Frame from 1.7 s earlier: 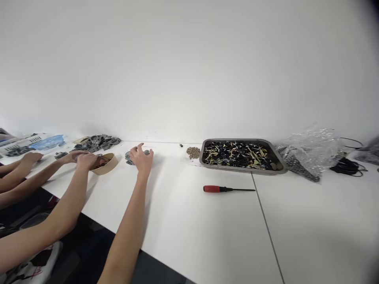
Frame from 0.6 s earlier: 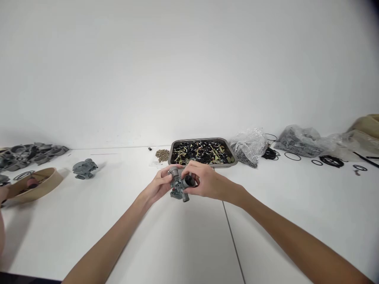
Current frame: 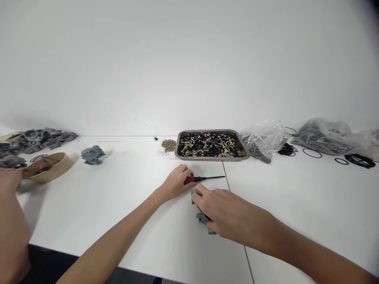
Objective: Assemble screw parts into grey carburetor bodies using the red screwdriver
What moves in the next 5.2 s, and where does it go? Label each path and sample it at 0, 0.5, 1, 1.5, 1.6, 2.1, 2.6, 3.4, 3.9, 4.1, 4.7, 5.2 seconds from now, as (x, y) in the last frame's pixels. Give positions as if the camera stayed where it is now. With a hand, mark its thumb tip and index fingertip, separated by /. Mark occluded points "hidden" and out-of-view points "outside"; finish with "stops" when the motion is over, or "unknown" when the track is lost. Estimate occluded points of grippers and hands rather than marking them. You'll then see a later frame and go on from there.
red-handled screwdriver: (198, 179) (142, 142) (142, 152) (143, 152) (143, 152) (145, 152) (144, 151) (170, 164) (178, 171) (182, 172) (187, 175) (187, 175)
brass shaft with black lever: hidden hidden hidden hidden hidden hidden (223, 142) (220, 162) (201, 166) (194, 164) (184, 166) (182, 203)
left hand: (195, 183)/(195, 178) (143, 146)/(140, 145) (136, 150)/(135, 152) (138, 149)/(137, 151) (138, 148)/(137, 151) (140, 149)/(139, 150) (139, 148)/(137, 151) (165, 161)/(164, 159) (176, 171)/(175, 166) (187, 172)/(188, 159) (181, 170)/(184, 164) (180, 208)/(180, 203)
right hand: (212, 215)/(202, 211) (236, 164)/(226, 158) (225, 133)/(225, 135) (223, 152)/(224, 149) (222, 153)/(222, 149) (221, 151)/(222, 150) (221, 145)/(223, 145) (223, 166)/(218, 165) (200, 169)/(201, 171) (194, 164)/(197, 167) (192, 170)/(191, 175) (210, 238)/(187, 191)

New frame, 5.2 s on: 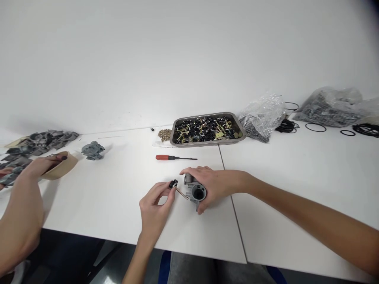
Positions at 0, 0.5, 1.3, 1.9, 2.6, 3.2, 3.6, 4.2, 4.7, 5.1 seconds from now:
brass shaft with black lever: (176, 186) (170, 183) (185, 193) stops
left hand: (174, 191)/(174, 186) (170, 187)/(169, 185) (183, 200)/(184, 196) (181, 194)/(183, 195) (182, 196)/(183, 194) (178, 194)/(177, 193) (179, 195)/(178, 192) (182, 197)/(185, 195) (165, 151)/(166, 151) (172, 161)/(171, 158)

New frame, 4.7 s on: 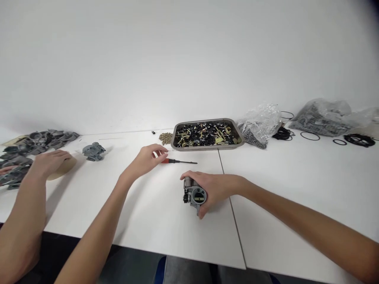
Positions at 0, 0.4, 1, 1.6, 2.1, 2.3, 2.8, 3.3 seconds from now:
red-handled screwdriver: (172, 161) (173, 160) (167, 158) (167, 158) (171, 160) (171, 160) (174, 158) (172, 147)
small brass screw: hidden hidden (191, 164) (196, 155) (197, 156) (196, 156) (200, 151) (199, 152)
left hand: (167, 155)/(168, 155) (173, 164)/(172, 162) (168, 161)/(166, 159) (167, 161)/(166, 159) (171, 162)/(169, 160) (172, 162)/(170, 160) (171, 160)/(171, 154) (167, 145)/(166, 143)
right hand: (203, 221)/(180, 180) (203, 221)/(180, 180) (195, 167)/(194, 162) (197, 157)/(196, 157) (198, 156)/(197, 155) (198, 156)/(197, 155) (200, 152)/(199, 152) (199, 153)/(198, 152)

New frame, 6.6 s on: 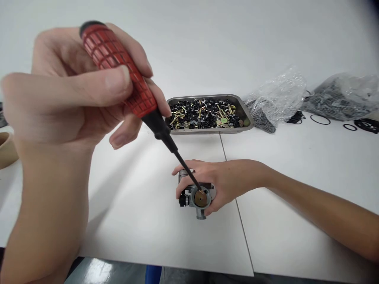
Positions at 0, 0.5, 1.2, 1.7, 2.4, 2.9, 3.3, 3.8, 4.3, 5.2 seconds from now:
red-handled screwdriver: hidden (186, 148) (199, 152) hidden hidden hidden hidden hidden hidden hidden

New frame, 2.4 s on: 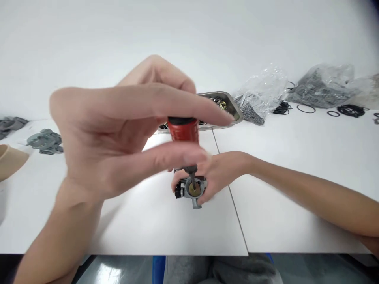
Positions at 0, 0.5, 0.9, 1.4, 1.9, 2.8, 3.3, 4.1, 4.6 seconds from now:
red-handled screwdriver: hidden hidden (200, 158) (201, 159) hidden hidden hidden hidden (182, 158)

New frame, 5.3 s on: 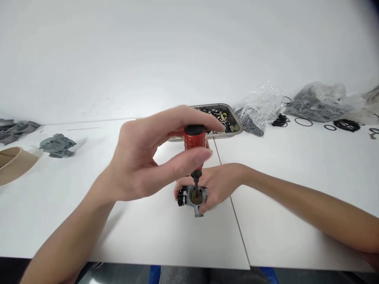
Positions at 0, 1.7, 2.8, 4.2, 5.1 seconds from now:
red-handled screwdriver: (196, 161) (188, 173) (200, 191) hidden (205, 188)
left hand: (207, 158)/(231, 122) (194, 169)/(212, 144) unknown

